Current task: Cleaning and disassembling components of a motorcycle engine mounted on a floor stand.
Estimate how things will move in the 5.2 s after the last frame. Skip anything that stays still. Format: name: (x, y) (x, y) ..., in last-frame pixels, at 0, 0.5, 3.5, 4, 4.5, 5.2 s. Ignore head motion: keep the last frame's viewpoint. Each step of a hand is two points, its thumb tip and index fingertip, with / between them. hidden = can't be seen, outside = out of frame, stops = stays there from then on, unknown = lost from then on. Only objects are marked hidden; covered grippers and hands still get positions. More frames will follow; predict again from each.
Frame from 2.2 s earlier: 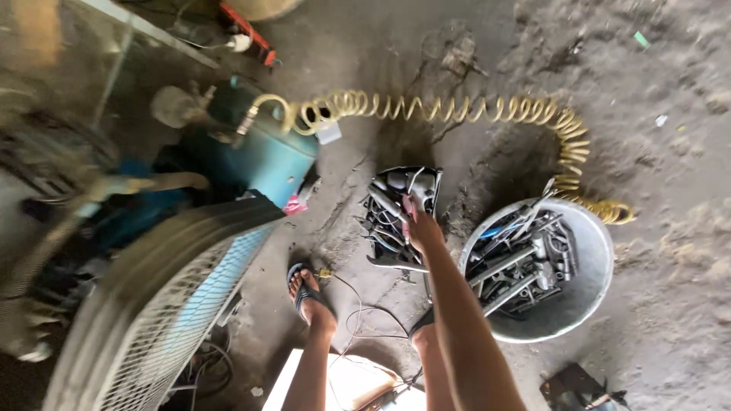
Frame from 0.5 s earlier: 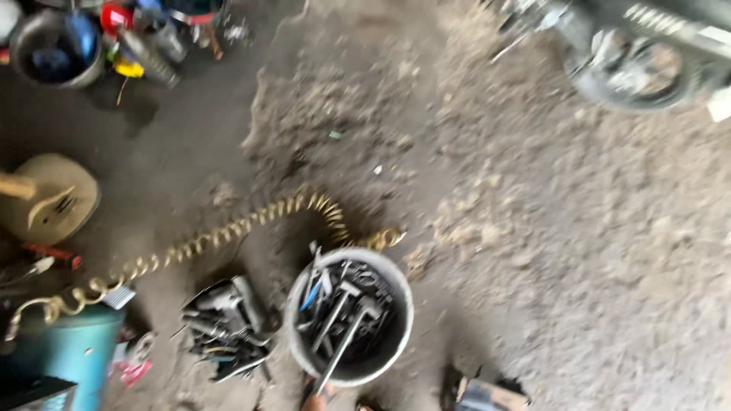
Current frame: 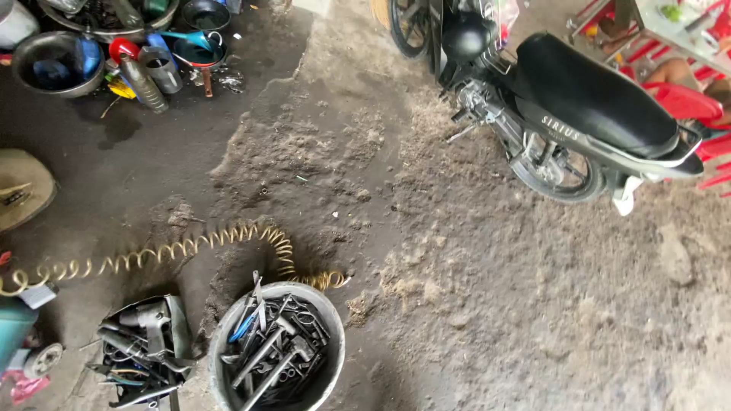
yellow coiled air hose: (188, 247) (188, 247) (188, 247) hidden hidden outside

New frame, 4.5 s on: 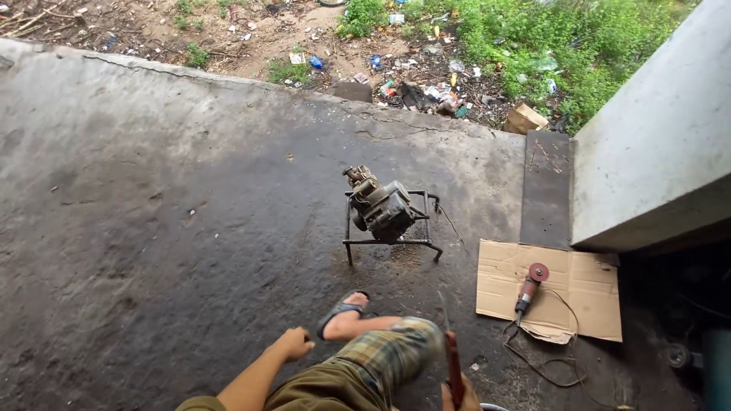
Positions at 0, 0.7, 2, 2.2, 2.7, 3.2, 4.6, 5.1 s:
red air blow gun: hidden (369, 229) (380, 213) (379, 213) (370, 209) (372, 210) (369, 188) (360, 176)
yellow coiled air hose: hidden (391, 281) (408, 261) (407, 262) (401, 261) (396, 268) (387, 229) hidden
left hand: (314, 344)/(309, 340) (272, 226)/(273, 228) (281, 198)/(281, 202) (282, 191)/(283, 194) (307, 174)/(311, 179) (349, 192)/(356, 196) (353, 175)/(349, 165) (348, 172)/(352, 172)

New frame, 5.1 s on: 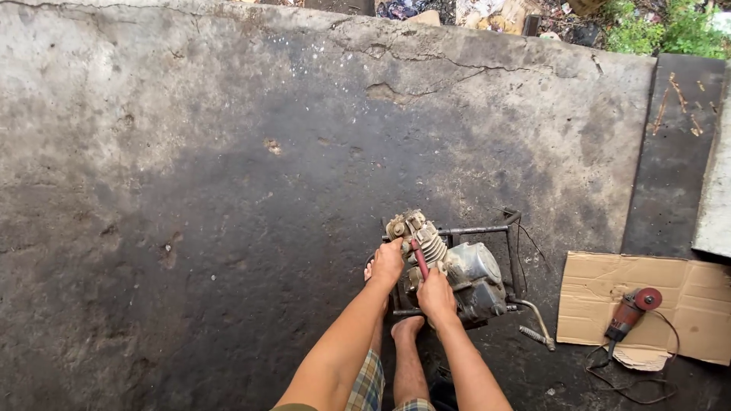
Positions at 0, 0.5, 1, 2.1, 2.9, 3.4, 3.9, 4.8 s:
red air blow gun: (420, 261) (417, 242) (420, 241) (441, 250) (454, 274) (457, 273) (475, 272) (449, 316)
yellow coiled air hose: hidden hidden hidden (458, 324) (475, 352) (481, 366) (522, 361) (454, 391)
right hand: (422, 279)/(432, 273) (428, 260)/(430, 255) (424, 265)/(429, 259) (441, 270)/(448, 265) (455, 297)/(461, 291) (459, 298)/(465, 293) (488, 293)/(490, 290) (445, 335)/(444, 333)

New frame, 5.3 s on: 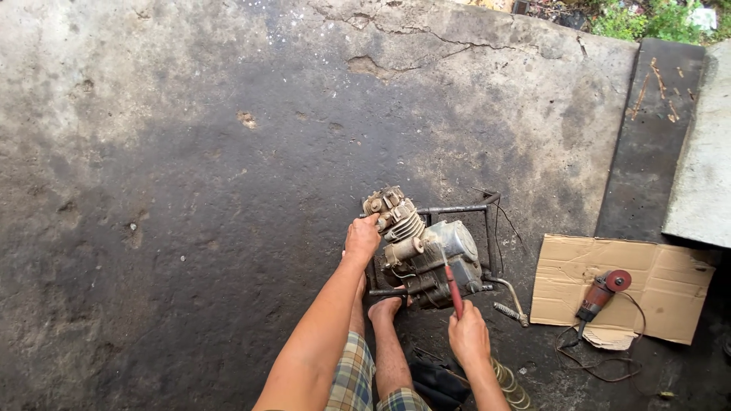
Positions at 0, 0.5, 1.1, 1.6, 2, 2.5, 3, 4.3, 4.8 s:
red air blow gun: (455, 293) (471, 324) (478, 319) (482, 323) (478, 325) (455, 346) (458, 338) (421, 325) (392, 328)
yellow coiled air hose: (509, 388) (457, 390) (455, 382) (511, 410) outside outside outside (459, 400) (435, 382)
right hand: (453, 314)/(462, 309) (464, 341)/(470, 341) (467, 333)/(472, 333) (469, 336)/(475, 334) (466, 335)/(470, 333) (448, 362)/(457, 356) (450, 359)/(467, 352) (411, 344)/(423, 331) (387, 341)/(401, 331)

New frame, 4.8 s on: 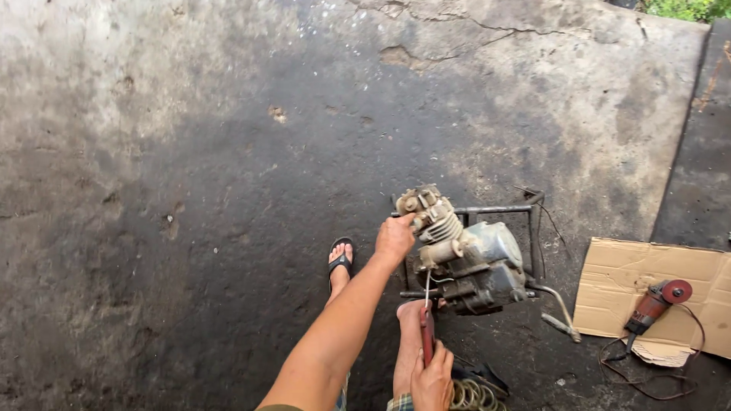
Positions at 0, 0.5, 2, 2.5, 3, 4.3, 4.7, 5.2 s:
red air blow gun: (427, 336) (413, 304) (402, 281) (394, 282) (402, 287) hidden (409, 289) (411, 294)
yellow coiled air hose: (474, 396) (454, 373) (431, 381) (425, 386) (420, 386) (417, 379) (436, 379) (431, 382)
right hand: (422, 350)/(436, 339) (406, 323)/(421, 324) (394, 292)/(409, 294) (383, 289)/(401, 291) (389, 299)/(406, 301) (364, 292)/(393, 292) (399, 305)/(416, 308) (401, 305)/(420, 310)

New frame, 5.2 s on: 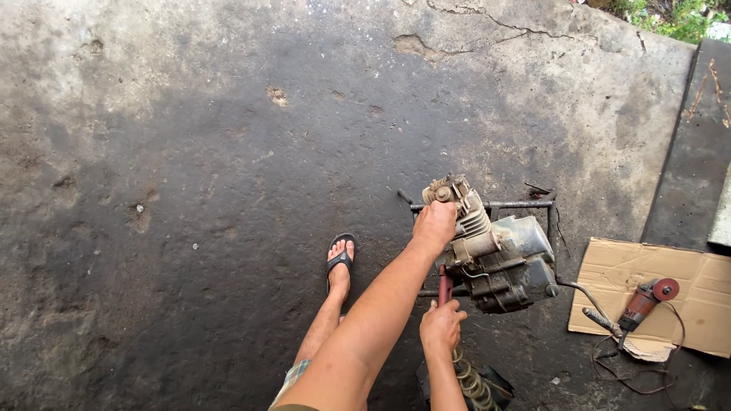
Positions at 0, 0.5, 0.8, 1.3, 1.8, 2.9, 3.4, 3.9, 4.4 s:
red air blow gun: (444, 289) (440, 291) (445, 290) (473, 276) (504, 260) (439, 195) (442, 201) (444, 188) (446, 180)
yellow coiled air hose: (473, 384) (475, 374) (472, 370) (481, 356) (491, 342) (485, 280) (495, 279) (498, 269) (497, 268)
right hand: (434, 301)/(453, 306) (434, 306)/(452, 303) (436, 307)/(456, 306) (415, 283)/(434, 279) (492, 285)/(504, 283) (460, 204)/(466, 204) (465, 199)/(473, 203) (464, 190)/(473, 191) (468, 183)/(472, 182)

